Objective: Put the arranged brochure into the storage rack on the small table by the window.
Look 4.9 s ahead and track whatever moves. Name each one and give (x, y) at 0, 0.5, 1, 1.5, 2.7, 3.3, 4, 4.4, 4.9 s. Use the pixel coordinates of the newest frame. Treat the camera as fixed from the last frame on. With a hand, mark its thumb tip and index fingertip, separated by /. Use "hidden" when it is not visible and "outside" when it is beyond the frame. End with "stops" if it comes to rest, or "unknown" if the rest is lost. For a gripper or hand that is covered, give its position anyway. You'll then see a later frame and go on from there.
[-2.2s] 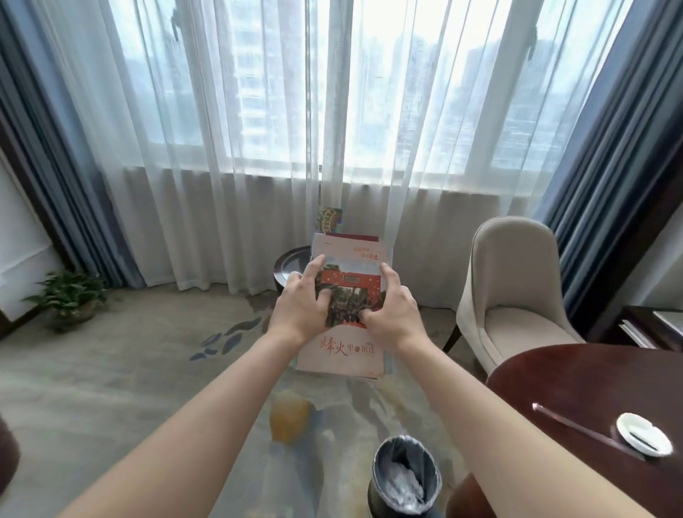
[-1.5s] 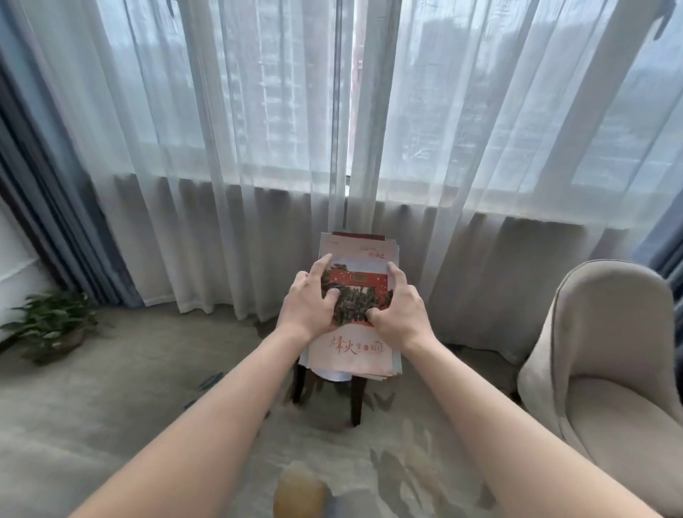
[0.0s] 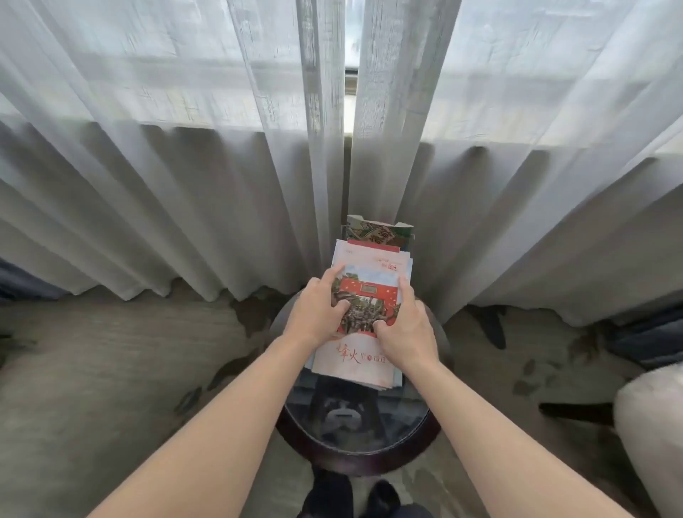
stack of pink and red brochures: (363, 313) (364, 348) (361, 363) (360, 378) (359, 381) (368, 329) (368, 325) (369, 327) (368, 312)
left hand: (348, 295)/(339, 259) (349, 329)/(345, 297) (346, 355)/(340, 323) (346, 367)/(340, 338) (338, 361)/(337, 361) (340, 317)/(351, 312) (345, 312)/(351, 302) (346, 322)/(350, 310) (339, 301)/(349, 302)
right hand: (374, 315)/(402, 273) (376, 347)/(395, 311) (372, 365)/(386, 329) (372, 379)/(383, 346) (371, 372)/(382, 363) (379, 333)/(384, 323) (378, 332)/(387, 317) (379, 338)/(386, 326) (381, 321)/(386, 308)

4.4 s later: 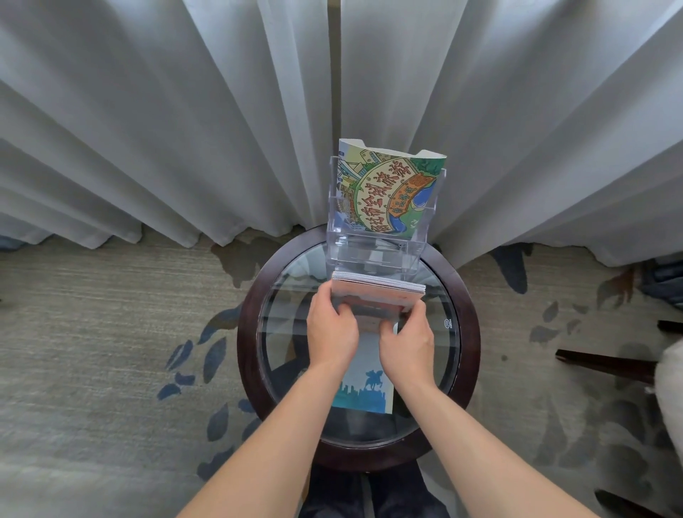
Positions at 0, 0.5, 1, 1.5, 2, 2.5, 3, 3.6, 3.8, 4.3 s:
stack of pink and red brochures: (374, 298) (371, 280) (386, 224) (385, 224) (384, 235) (388, 228) (388, 223) (388, 224) (390, 222) (394, 218)
left hand: (341, 302)/(347, 285) (330, 276)/(345, 277) (339, 200)/(356, 196) (346, 194)/(361, 195) (351, 208)/(362, 214) (363, 218)/(351, 186) (375, 217)/(359, 176) (376, 216)/(362, 186) (377, 216)/(362, 188) (331, 280)/(314, 270)
right hand: (387, 321)/(398, 303) (391, 301)/(399, 281) (421, 241)/(427, 207) (414, 233)/(420, 205) (407, 240)/(417, 215) (417, 234)/(444, 197) (410, 221)/(439, 189) (415, 218)/(434, 183) (414, 219)/(435, 185) (402, 307)/(424, 292)

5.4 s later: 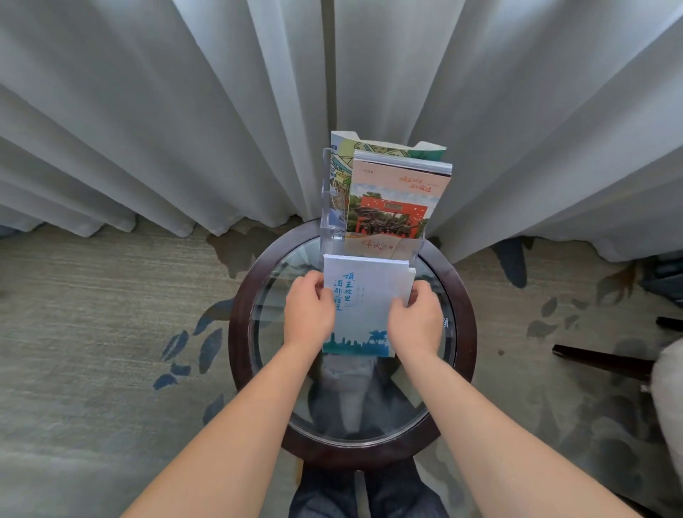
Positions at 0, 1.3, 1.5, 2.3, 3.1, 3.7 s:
white and blue brochure: (364, 307) (380, 243) (382, 241) (395, 238) (377, 240) (377, 240)
left hand: (325, 285)/(331, 284) (338, 222)/(335, 207) (339, 218)/(341, 209) (364, 200)/(357, 166) (328, 230)/(329, 224) (322, 224)/(324, 222)
right hand: (400, 297)/(401, 290) (441, 237)/(436, 221) (443, 226)/(449, 203) (431, 227)/(439, 188) (408, 272)/(416, 231) (406, 268)/(412, 226)

